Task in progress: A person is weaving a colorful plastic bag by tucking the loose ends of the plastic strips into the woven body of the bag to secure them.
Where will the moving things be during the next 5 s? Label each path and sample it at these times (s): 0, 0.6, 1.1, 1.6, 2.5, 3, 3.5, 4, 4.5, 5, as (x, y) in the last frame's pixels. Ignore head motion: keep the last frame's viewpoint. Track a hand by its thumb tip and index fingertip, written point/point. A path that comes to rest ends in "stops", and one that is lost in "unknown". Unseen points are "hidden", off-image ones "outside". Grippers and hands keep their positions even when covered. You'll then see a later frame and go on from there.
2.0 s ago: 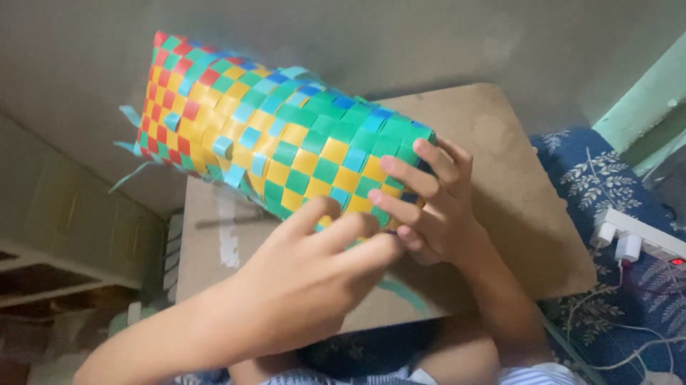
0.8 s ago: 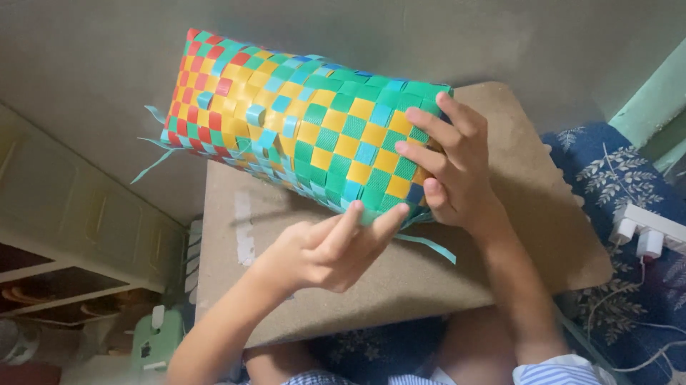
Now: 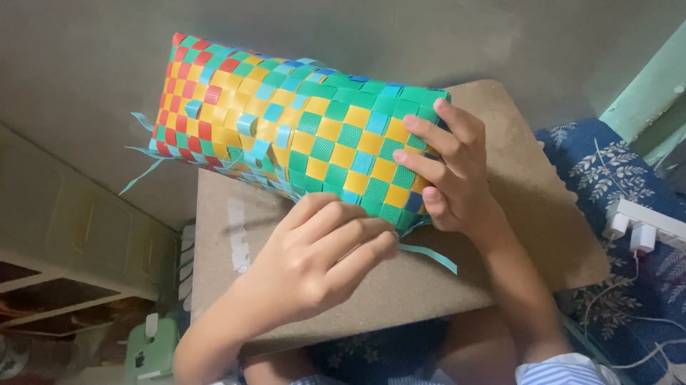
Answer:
multicolored woven plastic bag: (295, 128) (295, 130) (296, 136) (292, 137) (296, 141) (294, 136) (290, 144) (293, 110) (304, 96) (298, 101)
left hand: (384, 245)/(391, 232) (384, 240)/(408, 226) (378, 250)/(367, 264) (397, 259)/(386, 268) (377, 250)/(406, 254) (356, 267)/(391, 258) (376, 263)/(402, 247) (389, 180)/(368, 146) (394, 146)/(373, 105) (396, 145)/(381, 107)
right hand: (425, 184)/(394, 155) (425, 185)/(394, 156) (429, 194)/(396, 163) (426, 198)/(394, 168) (428, 203)/(394, 172) (427, 203)/(395, 174) (419, 226)/(401, 196) (422, 192)/(440, 188) (436, 199)/(440, 194) (453, 199)/(456, 190)

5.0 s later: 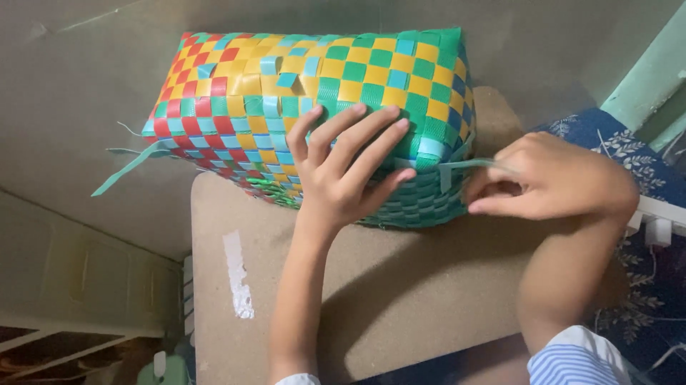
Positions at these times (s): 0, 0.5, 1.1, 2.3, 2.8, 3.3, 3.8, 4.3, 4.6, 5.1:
left hand: (420, 158)/(405, 121) (417, 158)/(404, 121) (408, 159)/(408, 121) (409, 160)/(408, 112) (401, 151)/(406, 108) (403, 147)/(409, 106) (403, 144)/(410, 104) (403, 144)/(411, 101) (412, 148)/(417, 100) (420, 158)/(420, 110)
right hand: (476, 207)/(477, 197) (451, 210)/(468, 203) (460, 206)/(458, 194) (467, 186)/(454, 181) (479, 151)/(470, 154) (467, 136)/(461, 147) (483, 143)/(483, 143) (494, 133)/(489, 135) (495, 136)/(485, 133) (490, 161)/(480, 156)

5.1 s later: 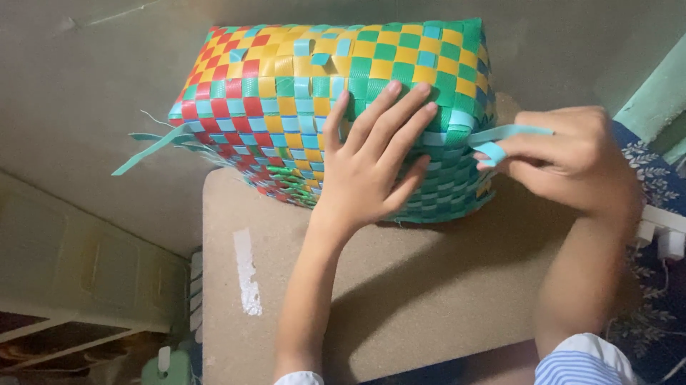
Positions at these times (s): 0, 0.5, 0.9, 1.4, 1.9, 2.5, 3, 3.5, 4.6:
multicolored woven plastic bag: (341, 113) (340, 116) (335, 117) (335, 120) (335, 122) (329, 121) stops
right hand: (499, 161)/(490, 155) (494, 173)/(490, 162) (494, 176)/(497, 155) (485, 165)/(500, 160) (480, 172)/(491, 148) (482, 154)/(494, 149) (463, 172)/(483, 169) (476, 198)/(472, 188) (461, 203)/(475, 168)

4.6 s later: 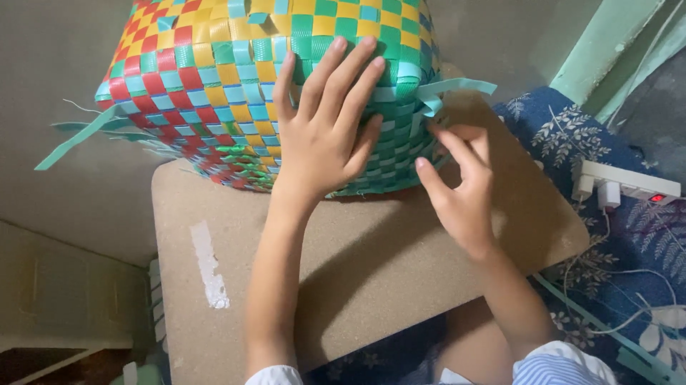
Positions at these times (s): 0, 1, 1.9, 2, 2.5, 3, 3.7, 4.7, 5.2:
right hand: (418, 165)/(427, 130) (492, 158)/(418, 131) (420, 154)/(415, 155) (424, 154)/(421, 162) (423, 144)/(426, 133) (430, 126)/(430, 119) (433, 123)/(428, 117) (413, 127)/(424, 121) (410, 127)/(423, 134)

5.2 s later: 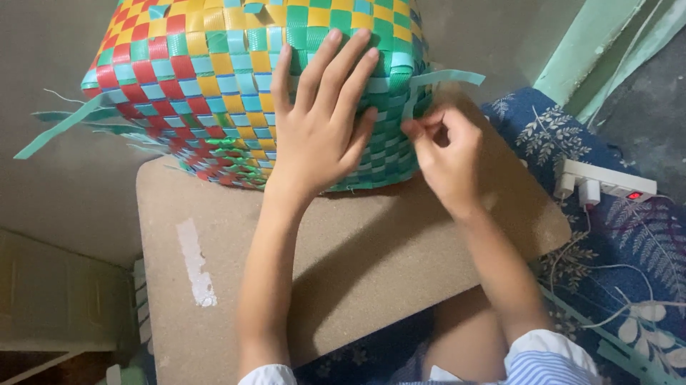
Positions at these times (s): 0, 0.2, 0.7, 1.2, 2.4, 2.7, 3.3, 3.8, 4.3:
right hand: (404, 126)/(418, 132) (397, 123)/(445, 90) (402, 125)/(433, 30) (423, 123)/(429, 96) (402, 124)/(409, 127) (408, 122)/(410, 128) (408, 121)/(419, 128) (407, 130)/(420, 127) (419, 124)/(428, 122)

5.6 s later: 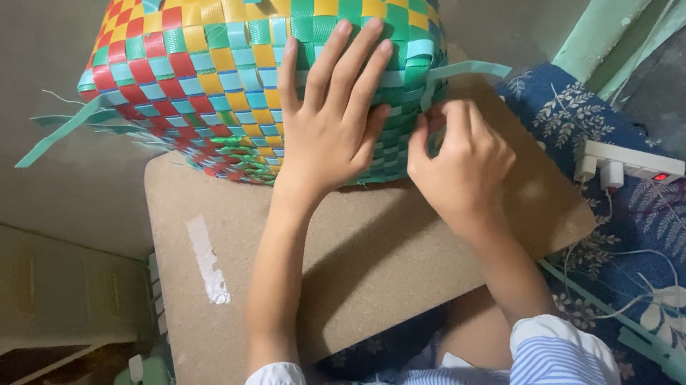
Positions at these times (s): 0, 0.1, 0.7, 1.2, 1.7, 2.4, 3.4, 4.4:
multicolored woven plastic bag: (268, 75) (267, 76) (274, 72) (272, 73) (272, 76) (272, 118) stops
left hand: (389, 97)/(387, 41) (390, 98)/(388, 41) (391, 97)/(391, 38) (389, 97)/(392, 35) (394, 103)/(395, 44) (393, 135)/(389, 112) (390, 130)/(383, 112) (377, 123)/(378, 120)
right hand: (429, 119)/(438, 118) (430, 120)/(438, 118) (427, 139)/(417, 113) (429, 140)/(420, 108) (455, 139)/(480, 111) (423, 215)/(458, 170) (416, 220)/(429, 203) (442, 191)/(428, 191)

